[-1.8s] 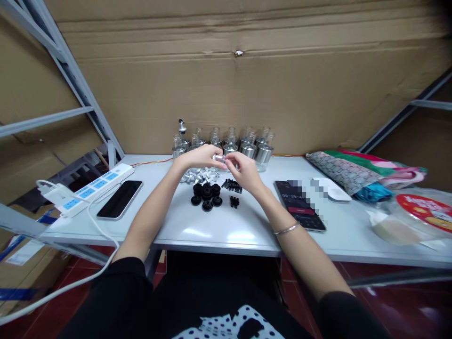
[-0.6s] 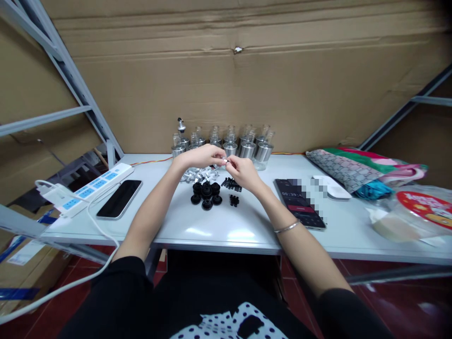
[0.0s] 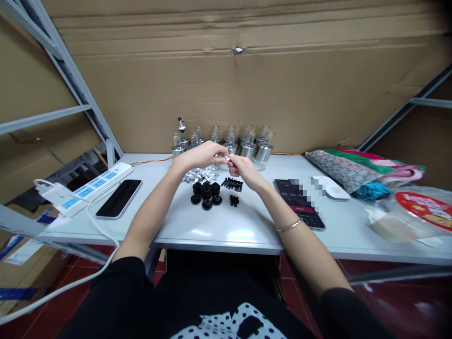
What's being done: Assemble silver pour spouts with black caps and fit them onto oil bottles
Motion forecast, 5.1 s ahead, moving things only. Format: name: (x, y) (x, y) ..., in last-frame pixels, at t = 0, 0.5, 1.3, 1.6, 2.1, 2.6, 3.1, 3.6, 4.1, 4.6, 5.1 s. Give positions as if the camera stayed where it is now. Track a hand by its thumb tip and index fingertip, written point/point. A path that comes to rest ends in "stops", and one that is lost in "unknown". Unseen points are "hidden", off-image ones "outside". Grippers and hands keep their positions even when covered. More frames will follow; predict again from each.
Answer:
tiny black plug: hidden (227, 170) (232, 190) (231, 191) (227, 190) (228, 197) (229, 201) (232, 200) hidden hidden hidden
left hand: (228, 162)/(225, 164) (222, 156)/(221, 154) (222, 157)/(219, 157) (221, 157)/(219, 158) (221, 159)/(218, 159) (221, 159)/(218, 159) (221, 159)/(218, 159) (221, 159)/(217, 159) (228, 144)/(229, 146) (227, 159)/(230, 150) (230, 163)/(234, 152)
right hand: (225, 152)/(232, 166) (222, 167)/(226, 172) (232, 193)/(237, 196) (232, 193)/(236, 196) (229, 193)/(233, 196) (228, 199)/(230, 198) (228, 205)/(230, 199) (226, 194)/(229, 189) (222, 163)/(224, 161) (232, 149)/(233, 155) (228, 157)/(233, 153)

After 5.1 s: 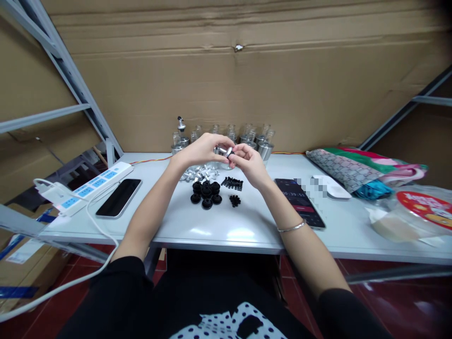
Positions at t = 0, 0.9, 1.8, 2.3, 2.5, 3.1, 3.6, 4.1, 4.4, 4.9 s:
silver pour spout: (225, 151) (218, 149) (226, 150) (220, 149) (219, 150) (222, 150) (219, 150) (212, 152) (213, 151) (217, 152)
round black spout stopper: (231, 153) (226, 154) (233, 153) (228, 151) (227, 151) (231, 152) (227, 153) (221, 154) (220, 153) (223, 155)
left hand: (230, 163)/(234, 151) (224, 160)/(229, 151) (232, 160)/(235, 150) (227, 161)/(228, 149) (225, 162)/(227, 149) (230, 160)/(228, 150) (226, 161)/(227, 150) (218, 163)/(221, 151) (219, 163)/(218, 150) (222, 163)/(222, 152)
right hand: (228, 156)/(233, 152) (222, 160)/(229, 158) (234, 148)/(235, 155) (225, 151)/(230, 151) (225, 155)/(228, 153) (228, 158)/(229, 151) (227, 151)/(228, 154) (222, 161)/(217, 156) (222, 163)/(219, 156) (223, 154)/(225, 156)

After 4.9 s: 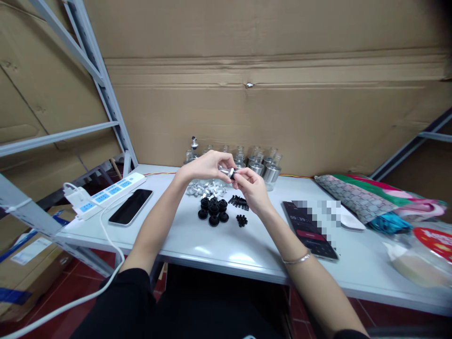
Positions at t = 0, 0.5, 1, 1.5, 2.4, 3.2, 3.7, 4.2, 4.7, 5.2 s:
silver pour spout: (227, 171) (223, 172) (210, 176) hidden hidden hidden hidden hidden hidden hidden
round black spout stopper: (234, 175) (229, 175) (238, 177) (224, 184) (224, 211) (224, 215) stops
glass oil bottle with steel sleeve: (196, 155) (196, 155) (196, 155) (196, 155) (196, 155) (196, 155) (199, 157) (192, 150) (229, 156) (248, 172)
silver pour spout with black stopper: (194, 145) (194, 145) (194, 145) (194, 145) (194, 145) (194, 145) (196, 144) (181, 133) (216, 132) (236, 146)
black spout flip cap: (194, 137) (194, 137) (194, 137) (194, 137) (194, 137) (194, 137) (195, 137) (179, 126) (215, 122) (229, 137)
left hand: (232, 182)/(233, 172) (226, 183)/(231, 174) (210, 182)/(213, 175) (207, 183)/(213, 177) (209, 181)/(210, 175) (183, 150)/(182, 145) (196, 155)/(195, 151) (186, 138)/(181, 136) (229, 134)/(214, 135) (270, 147)/(250, 148)
right hand: (233, 174)/(235, 175) (234, 183)/(227, 180) (239, 179)/(233, 179) (228, 187)/(222, 182) (229, 214)/(221, 212) (229, 189)/(227, 192) (229, 187)/(226, 190) (238, 178)/(232, 179) (222, 184)/(230, 165) (236, 180)/(252, 159)

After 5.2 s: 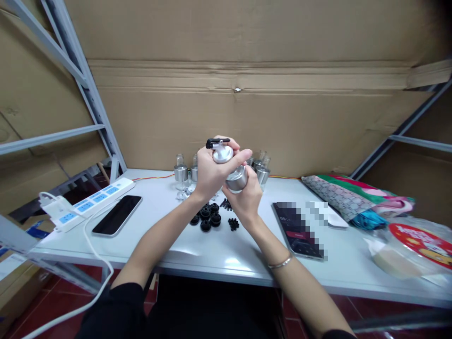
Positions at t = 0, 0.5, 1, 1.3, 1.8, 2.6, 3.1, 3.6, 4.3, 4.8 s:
glass oil bottle with steel sleeve: (236, 178) (221, 181) (242, 206) (223, 192) (217, 184) (212, 185) (178, 166) (177, 169) (186, 166) (186, 163)
silver pour spout with black stopper: (222, 153) (210, 146) (219, 154) (208, 147) (199, 145) (203, 155) (167, 144) (173, 150) (181, 159) (184, 154)
black spout flip cap: (215, 143) (207, 135) (215, 145) (206, 140) (191, 141) (202, 143) (164, 136) (172, 145) (181, 157) (183, 149)
left hand: (256, 152)/(237, 153) (234, 146)/(221, 153) (226, 148)/(229, 167) (221, 137)/(222, 154) (218, 138)/(212, 136) (218, 166)/(212, 163) (175, 150)/(173, 148) (176, 155)/(176, 154) (184, 163)/(184, 162) (188, 161)/(186, 156)
right hand: (226, 184)/(242, 163) (216, 200)/(219, 182) (262, 214)/(221, 218) (230, 204)/(209, 199) (208, 196)/(214, 186) (208, 190)/(212, 181) (223, 178)/(225, 175) (217, 183)/(219, 181) (215, 184)/(217, 186) (220, 182)/(220, 184)

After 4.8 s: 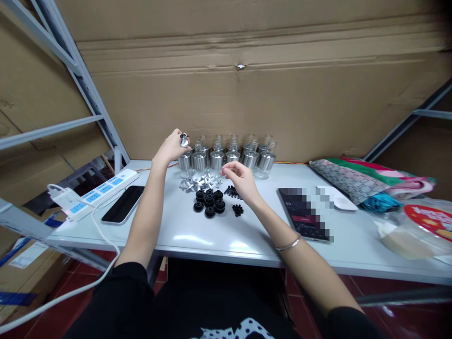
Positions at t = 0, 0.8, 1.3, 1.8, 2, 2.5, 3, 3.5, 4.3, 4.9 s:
silver pour spout with black stopper: (184, 141) (207, 161) (203, 183) (207, 188) (215, 181) (212, 187) (213, 193) (216, 196) (202, 182) (201, 180)
black spout flip cap: (183, 137) (196, 158) (207, 176) (212, 186) (213, 185) (216, 179) (217, 186) (218, 190) (244, 175) (247, 189)
left hand: (189, 149)/(187, 144) (205, 167)/(211, 158) (209, 195)/(208, 190) (218, 196)/(211, 189) (224, 187)/(216, 190) (218, 189)/(217, 184) (220, 194)/(211, 196) (221, 199)/(210, 200) (211, 181)/(204, 185) (209, 179)/(201, 183)
right hand: (223, 169)/(223, 171) (230, 167)/(228, 165) (209, 189)/(207, 173) (210, 190)/(211, 178) (213, 185)/(215, 177) (215, 184)/(222, 190) (211, 192)/(218, 184) (212, 198)/(217, 189) (240, 165)/(238, 170) (252, 186)/(247, 187)

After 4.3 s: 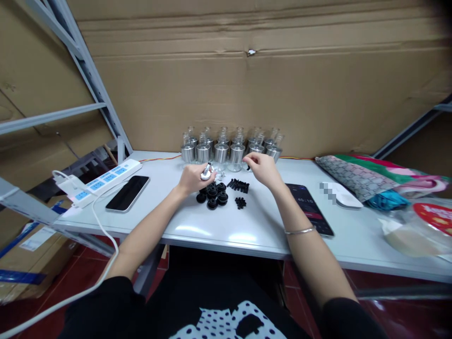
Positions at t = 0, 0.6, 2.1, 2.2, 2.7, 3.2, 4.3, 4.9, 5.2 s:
silver pour spout with black stopper: (206, 173) (204, 172) (207, 175) (207, 175) (211, 178) (215, 183) (219, 172) (218, 173) (217, 176)
black spout flip cap: (249, 168) (250, 182) (245, 189) (245, 189) (244, 190) hidden hidden hidden hidden
left hand: (215, 173)/(207, 176) (213, 171)/(205, 175) (216, 174)/(209, 177) (216, 174)/(209, 177) (223, 186)/(205, 186) (227, 191)/(210, 190) (222, 175)/(219, 175) stops
right hand: (245, 158)/(242, 163) (255, 180)/(251, 181) (245, 188)/(251, 193) (244, 188)/(251, 193) (225, 167)/(225, 171) (217, 171)/(223, 180) (225, 176)/(221, 174) (222, 175)/(218, 172) (222, 177)/(220, 177)

